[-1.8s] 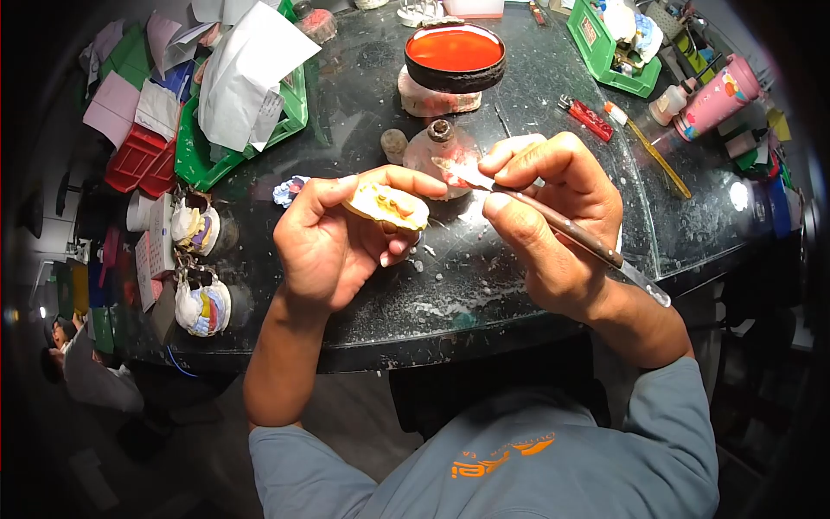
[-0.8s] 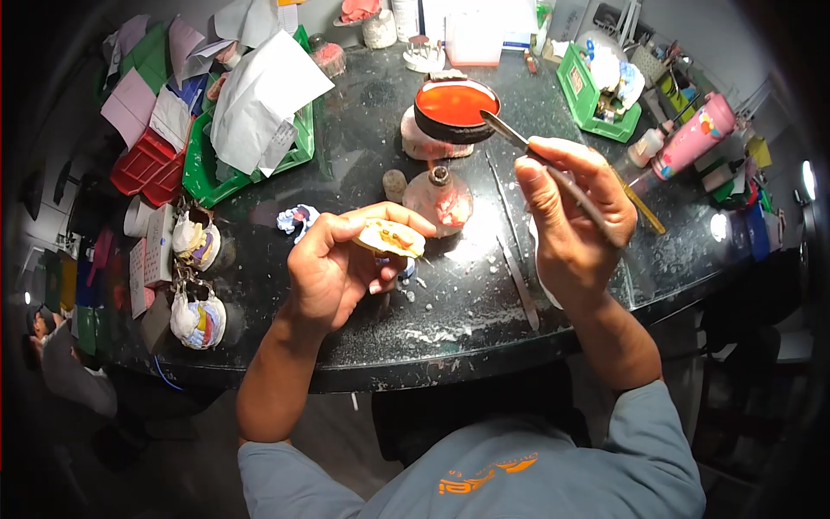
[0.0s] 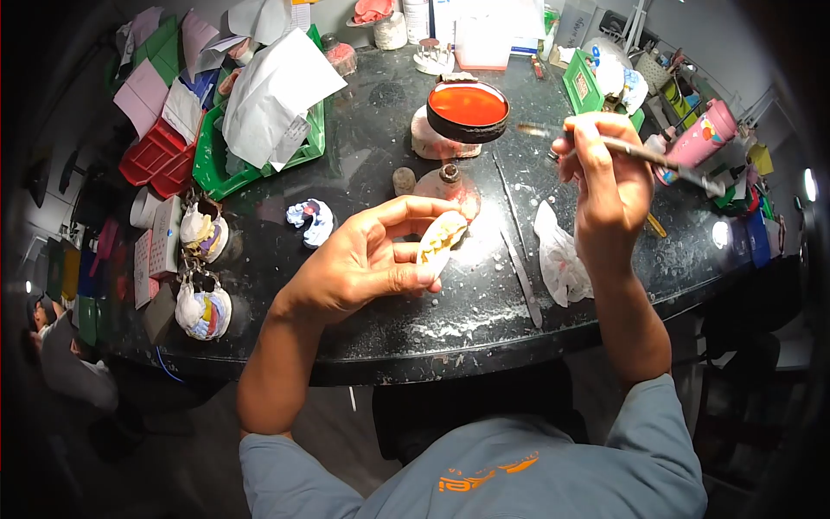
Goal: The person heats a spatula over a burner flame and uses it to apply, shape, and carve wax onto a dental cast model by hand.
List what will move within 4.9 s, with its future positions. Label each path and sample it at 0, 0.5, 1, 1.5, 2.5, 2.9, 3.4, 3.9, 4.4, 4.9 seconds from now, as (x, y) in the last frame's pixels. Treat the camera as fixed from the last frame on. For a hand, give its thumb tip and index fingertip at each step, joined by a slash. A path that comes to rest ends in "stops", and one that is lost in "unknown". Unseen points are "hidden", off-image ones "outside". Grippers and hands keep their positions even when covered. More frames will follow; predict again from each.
yellow dental cast model: (440, 241) (443, 242) (447, 254) (447, 257) (448, 252) (446, 251) (446, 250) (446, 246) (450, 236) (451, 237)
wooden-handled metal wax spatula: (622, 148) (552, 252) (551, 238) (549, 239) (550, 236) (549, 237) (554, 236) (555, 237) (542, 250) (541, 265)
left hand: (438, 280)/(453, 212) (450, 279)/(446, 206) (458, 293)/(443, 216) (465, 291)/(441, 220) (457, 291)/(440, 214) (460, 288)/(442, 214) (461, 287)/(441, 214) (455, 288)/(442, 208) (448, 276)/(447, 195) (445, 279)/(452, 199)
right hand: (578, 131)/(572, 128) (515, 245)/(513, 229) (528, 237)/(523, 228) (514, 246)/(518, 232) (523, 230)/(521, 229) (520, 229)/(519, 228) (529, 228)/(521, 227) (529, 227)/(527, 224) (503, 248)/(519, 218) (490, 250)/(509, 240)

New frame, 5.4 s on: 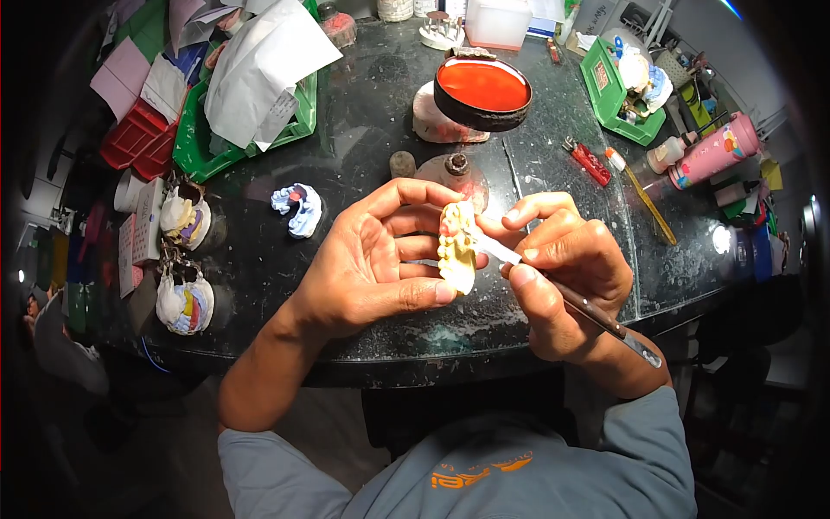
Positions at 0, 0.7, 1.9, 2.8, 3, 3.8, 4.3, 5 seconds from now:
wooden-handled metal wax spatula: (563, 292) (556, 240) (555, 234) (568, 288) (568, 291) stops
left hand: (453, 294)/(457, 197) (457, 285)/(446, 197) (455, 286)/(442, 195) (449, 292)/(454, 206) (449, 294)/(456, 209) (447, 297)/(459, 212) stops
right hand: (513, 269)/(531, 261) (510, 221)/(524, 195) (505, 216)/(518, 191) (521, 274)/(533, 266) (516, 274)/(531, 269) stops

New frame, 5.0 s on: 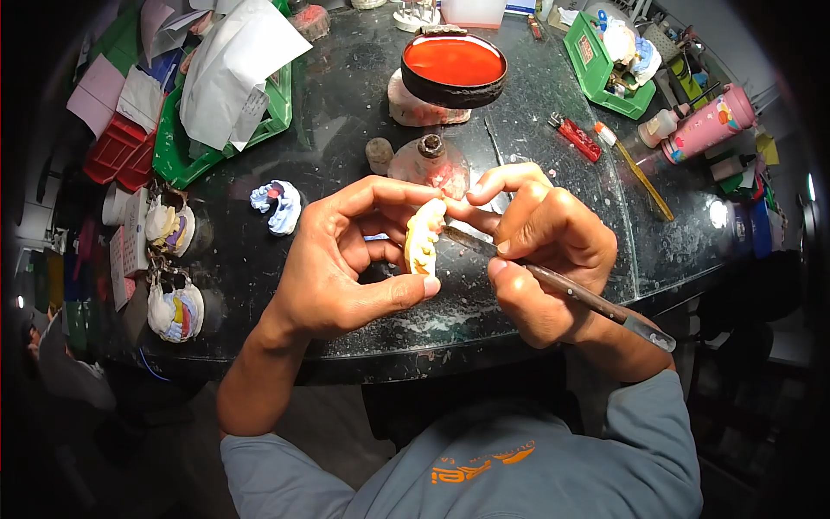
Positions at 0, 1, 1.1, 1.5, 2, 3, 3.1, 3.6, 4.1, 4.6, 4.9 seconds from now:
yellow dental cast model: (424, 237) (432, 235) (432, 236) (431, 236) (431, 237) (424, 231) (425, 231) (431, 228) (416, 222) (426, 239) (436, 250)
wooden-handled metal wax spatula: (558, 282) (560, 278) (560, 278) (559, 279) (558, 281) (562, 269) (561, 269) (555, 278) (547, 231) (541, 232) (538, 226)
left hand: (433, 283)/(437, 197) (433, 277)/(437, 192) (434, 276)/(436, 192) (434, 276)/(436, 192) (433, 274)/(436, 193) (437, 275)/(427, 184) (437, 274)/(427, 183) (428, 272)/(431, 178) (427, 261)/(423, 173) (414, 268)/(428, 190) (429, 276)/(436, 198)
right hand: (502, 258)/(512, 256) (498, 255)/(520, 254) (498, 255)/(517, 253) (500, 254)/(514, 254) (495, 257)/(516, 256) (505, 246)/(515, 235) (504, 245)/(515, 236) (492, 253)/(507, 234) (488, 202)/(504, 178) (487, 209)/(498, 176) (487, 202)/(495, 173)

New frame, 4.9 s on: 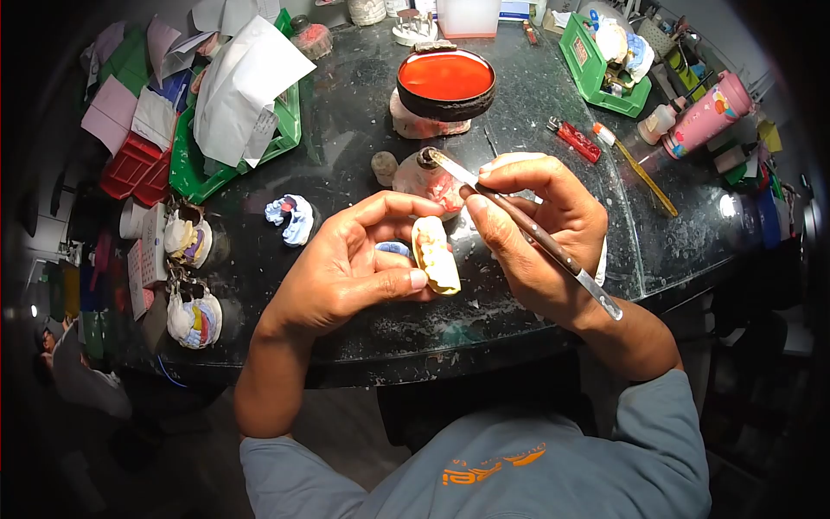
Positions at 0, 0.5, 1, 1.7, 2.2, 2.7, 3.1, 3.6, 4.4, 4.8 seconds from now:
yellow dental cast model: (436, 254) (439, 242) (431, 232) (429, 234) (428, 232) (427, 234) (427, 237) (426, 240) (427, 241) (415, 231)
wooden-handled metal wax spatula: (529, 227) (553, 259) (545, 282) (543, 290) (543, 301) (541, 295) (542, 301) (540, 300) (540, 305) (532, 227)
left hand: (429, 278)/(436, 206) (436, 265)/(406, 214) (432, 256)/(405, 243) (429, 260)/(406, 258) (428, 260)/(407, 260) (428, 259)/(406, 265) (432, 269)/(404, 276) (429, 270)/(405, 279) (428, 272)/(406, 279) (422, 257)/(395, 268)
right hand: (480, 207)/(487, 180) (502, 248)/(513, 228) (498, 273)/(505, 257) (497, 278)/(508, 267) (499, 288)/(508, 279) (497, 287)/(510, 277) (495, 292)/(512, 282) (495, 291)/(507, 280) (493, 293)/(513, 285) (481, 215)/(497, 189)

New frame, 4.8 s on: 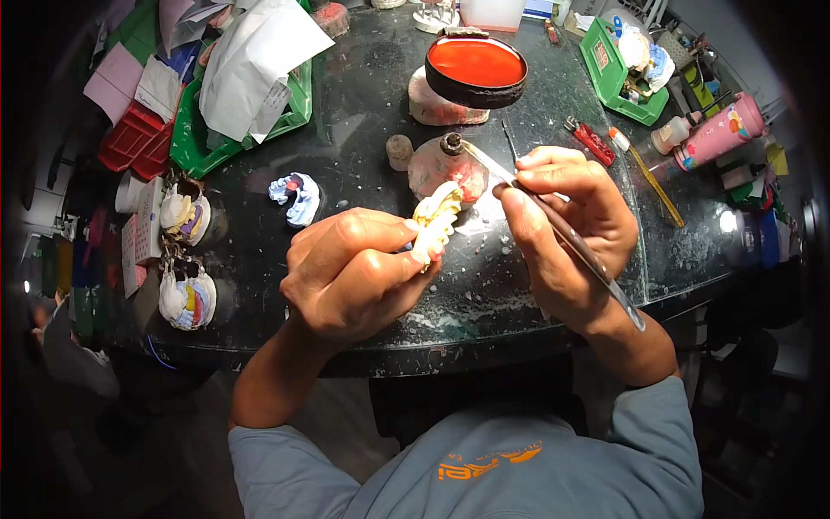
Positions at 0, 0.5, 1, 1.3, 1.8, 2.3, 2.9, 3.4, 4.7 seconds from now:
wooden-handled metal wax spatula: (559, 224) (565, 269) (552, 301) (550, 303) (545, 314) (548, 308) (552, 312) (560, 282) (554, 282)
left hand: (441, 246)/(415, 256) (441, 246)/(414, 261) (443, 253)/(413, 270) (446, 257)/(410, 271) (442, 254)/(410, 270) (443, 255)/(408, 271) (441, 255)/(410, 269) (447, 254)/(409, 219) (443, 252)/(415, 214)
right hand: (508, 207)/(527, 181) (519, 245)/(535, 231) (507, 280)/(525, 275) (507, 283)/(525, 278) (502, 291)/(520, 285) (502, 286)/(519, 279) (507, 290)/(526, 283) (514, 262)/(532, 254) (510, 261)/(531, 257)

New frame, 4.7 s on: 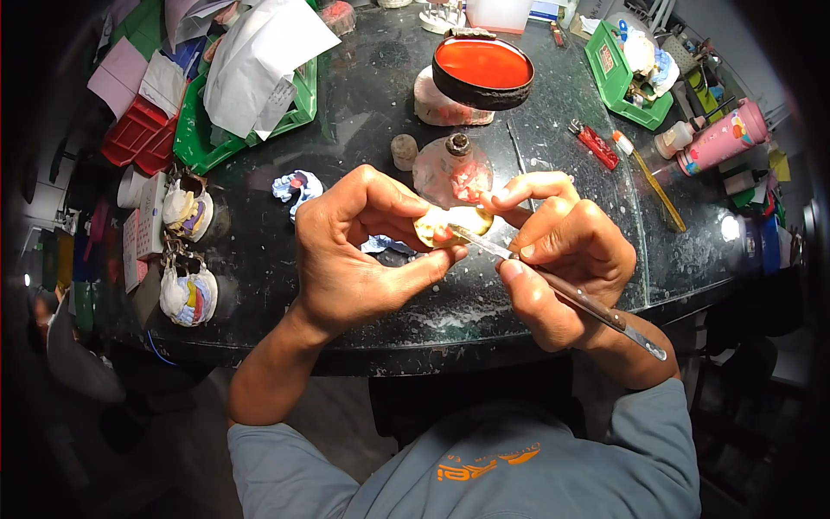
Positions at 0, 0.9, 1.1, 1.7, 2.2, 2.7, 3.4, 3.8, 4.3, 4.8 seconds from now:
yellow dental cast model: (453, 224) (458, 226) (457, 221) (460, 236) (461, 248) (461, 250) (457, 249) (444, 252) (440, 255) (439, 256)
wooden-handled metal wax spatula: (558, 284) (571, 239) (566, 223) (565, 257) (569, 279) (570, 280) (575, 283) (571, 276) (568, 282) (568, 285)
left hand: (447, 253)/(420, 214) (449, 244)/(432, 190) (446, 240)/(437, 182) (438, 248)/(447, 178) (437, 253)/(465, 190) (437, 253)/(466, 192) (436, 253)/(462, 193) (423, 255)/(452, 198) stops
right hand: (514, 262)/(535, 259) (519, 216)/(539, 202) (519, 199)/(536, 191) (532, 248)/(545, 231) (524, 260)/(547, 251) (526, 265)/(547, 252) (544, 269)/(555, 260) (529, 263)/(542, 255) (524, 265)/(541, 261) (524, 273)/(541, 266)

